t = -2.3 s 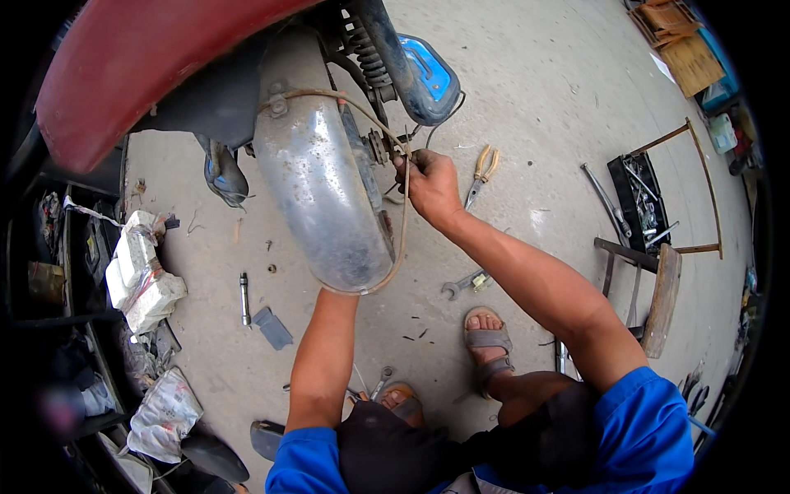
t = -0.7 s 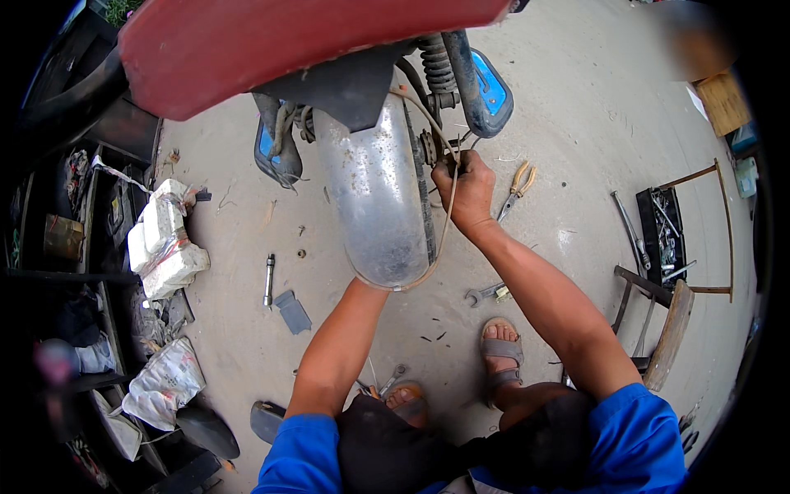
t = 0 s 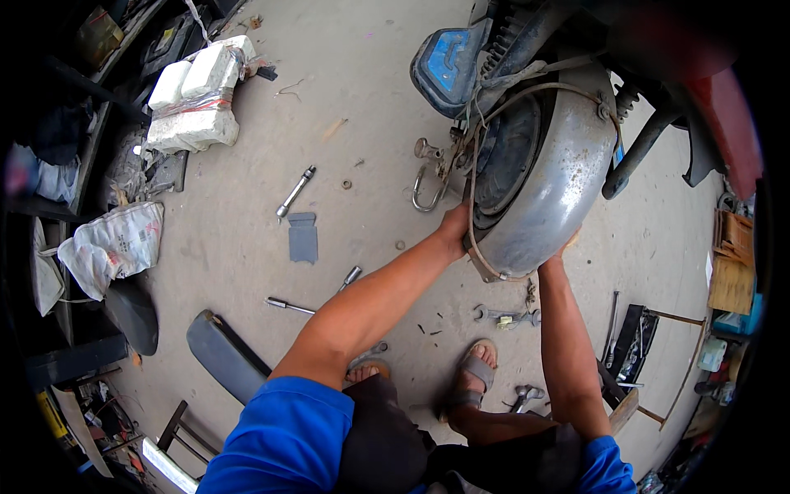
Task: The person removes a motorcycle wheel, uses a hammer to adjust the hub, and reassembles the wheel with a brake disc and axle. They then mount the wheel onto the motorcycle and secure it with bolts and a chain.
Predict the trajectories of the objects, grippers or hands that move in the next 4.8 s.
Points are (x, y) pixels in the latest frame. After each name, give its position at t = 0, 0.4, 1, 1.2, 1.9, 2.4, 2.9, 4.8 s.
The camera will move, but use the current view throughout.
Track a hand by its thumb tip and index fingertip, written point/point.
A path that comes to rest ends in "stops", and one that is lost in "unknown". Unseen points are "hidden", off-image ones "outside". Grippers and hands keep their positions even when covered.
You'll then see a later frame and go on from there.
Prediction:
motorcycle wheel with black tire: (506, 161) (496, 156) (494, 158) (497, 159) (493, 153) (492, 154) (483, 148) (502, 158)
left hand: (478, 192)/(496, 204) (459, 179)/(477, 178) (460, 173)/(478, 171) (461, 174)/(476, 169) (456, 174)/(472, 169) (455, 174)/(471, 170) (430, 173)/(429, 191) (463, 175)/(467, 164)
right hand: (552, 197)/(553, 193) (548, 195)/(549, 201) (545, 194)/(548, 201) (545, 195)/(549, 197) (544, 192)/(544, 201) (544, 196)/(545, 198) (565, 174)/(557, 190) (574, 175)/(559, 196)

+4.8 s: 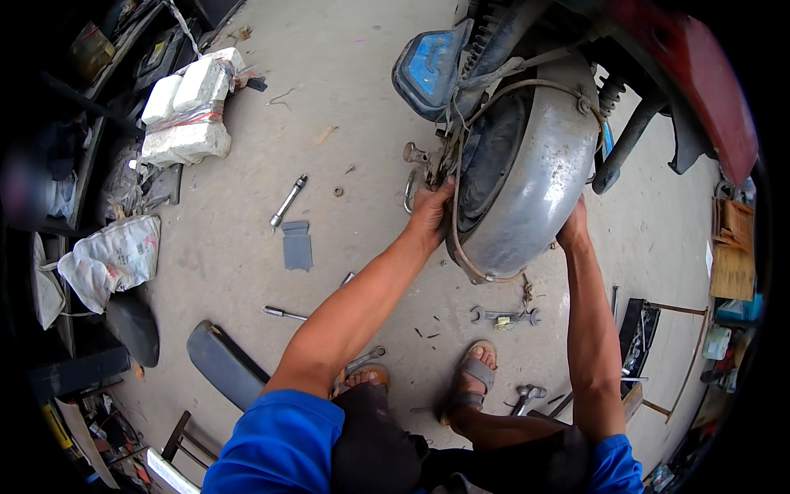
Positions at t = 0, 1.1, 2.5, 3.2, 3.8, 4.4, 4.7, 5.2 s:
motorcycle wheel with black tire: (492, 158) (493, 156) (509, 181) (501, 182) (500, 182) (481, 158) (498, 161) (477, 153)
left hand: (453, 178)/(458, 166) (464, 167)/(466, 176) (460, 165)/(484, 170) (467, 164)/(487, 165) unknown
right hand: (567, 172)/(552, 193) (563, 169)/(552, 187) (544, 174)/(532, 183) (539, 180)/(533, 182) (531, 189)/(540, 190) (545, 186)/(536, 193) (544, 196)/(539, 191) (547, 184)/(537, 185)

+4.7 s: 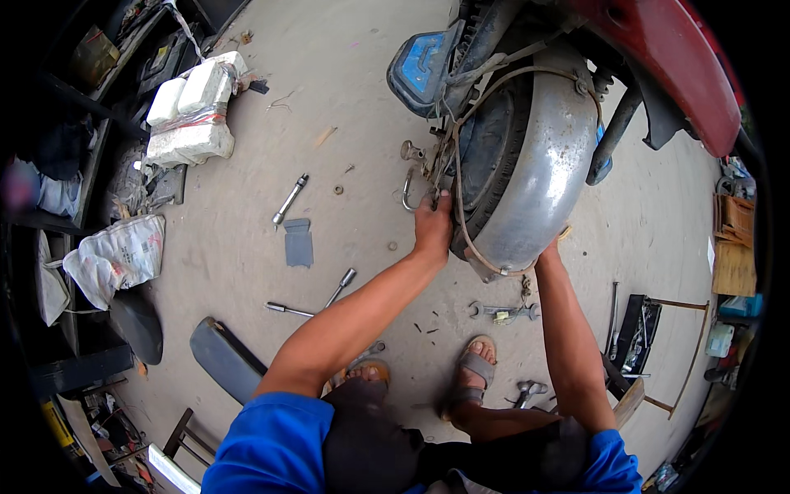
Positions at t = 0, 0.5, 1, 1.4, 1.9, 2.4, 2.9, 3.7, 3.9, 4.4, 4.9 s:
motorcycle wheel with black tire: (492, 158) (472, 150) (497, 173) (484, 171) (492, 172) (495, 173) (494, 170) (496, 171) (494, 171) (496, 173) (511, 170)
left hand: (444, 190)/(448, 190) (437, 201)/(445, 203) (432, 227)/(425, 211) (451, 267)/(441, 239) (480, 259)/(468, 242) (482, 259)/(470, 234) (482, 254)/(474, 231) (481, 253)/(479, 231) (475, 253)/(476, 230) (486, 248)/(481, 232) (479, 256)/(473, 236)
right hand: (539, 191)/(535, 188) (541, 179)/(532, 180) (512, 188)/(523, 184) (506, 188)/(526, 191) (512, 186)/(526, 186) (517, 188)/(527, 188) stops

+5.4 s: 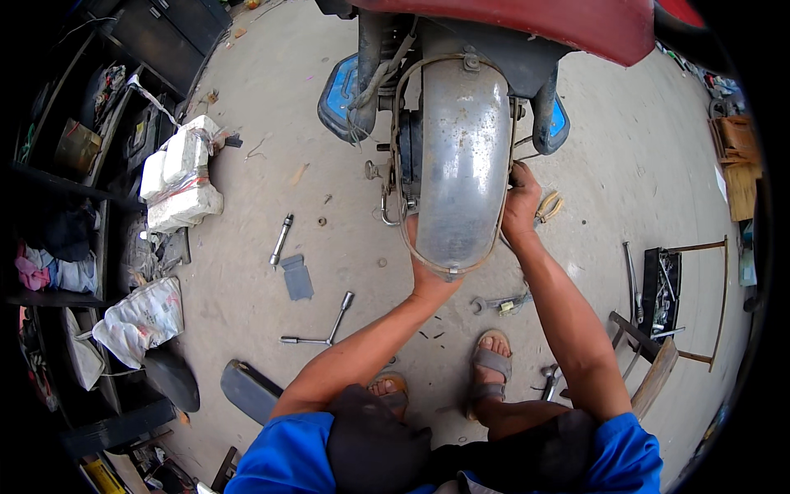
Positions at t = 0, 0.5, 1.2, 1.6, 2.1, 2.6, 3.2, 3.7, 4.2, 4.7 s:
motorcycle wheel with black tire: (412, 154) (429, 149) (427, 147) (422, 152) (466, 162) (465, 155) stops
black cable with white connector: (528, 157) (528, 157) (528, 157) (528, 157) (528, 157) (528, 157) (528, 157) (528, 157) (528, 157) (488, 205)
small metal axle bracket: hidden hidden hidden hidden (482, 243) (465, 229) (478, 230) (538, 257) (529, 263) (528, 260)
left hand: (475, 252)/(446, 222) (486, 250)/(450, 218) (485, 250)/(443, 216) (474, 249)/(446, 220) (456, 246)/(445, 234) (461, 245)/(443, 225) (468, 245)/(447, 223) (455, 265)/(423, 233) (460, 327)/(453, 315) (524, 293)/(513, 287)
right hand: (492, 175)/(500, 168) (477, 210)/(457, 198) (477, 206)/(454, 193) (490, 220)/(480, 221) (495, 224)/(486, 231) (472, 222)/(456, 232) (485, 222)/(477, 227) (535, 264)/(533, 266) (520, 273)/(527, 273) (515, 269)/(521, 269)

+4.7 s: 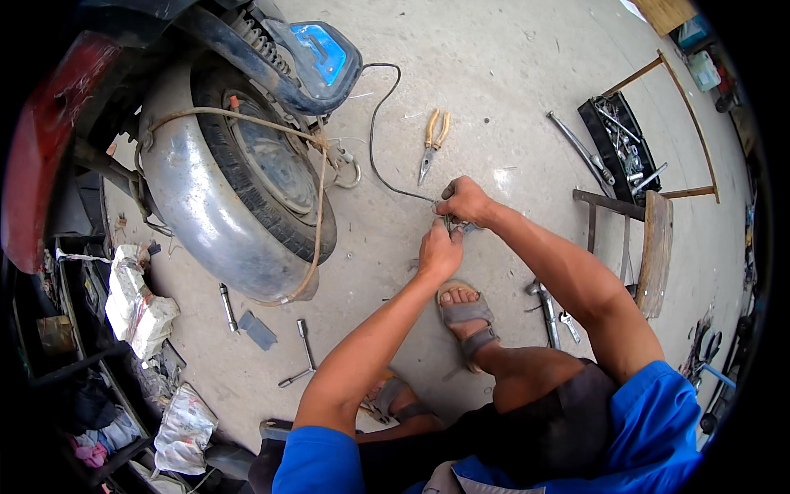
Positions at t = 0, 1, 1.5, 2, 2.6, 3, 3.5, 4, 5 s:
black cable with white connector: (374, 167) (471, 202) (464, 203) (460, 205) (449, 208) stops
small metal axle bracket: (447, 193) (424, 94) (369, 99) (338, 123) (341, 127) (332, 127) (334, 127) (339, 126) (330, 128)
left hand: (458, 229)/(446, 228) (528, 337)/(521, 335) (524, 329)/(516, 330) (527, 319)/(521, 316) (428, 287)/(425, 271) (392, 364)/(387, 337) (388, 409)/(386, 368) (367, 399)/(356, 350) (359, 391)/(344, 346)
right hand: (438, 209)/(446, 205) (422, 104)/(426, 84) (374, 108)/(373, 94) (335, 127)/(330, 108) (341, 130)/(343, 119) (334, 128)/(332, 115) (333, 129)/(333, 118) (343, 128)/(337, 113) (332, 132)/(334, 122)

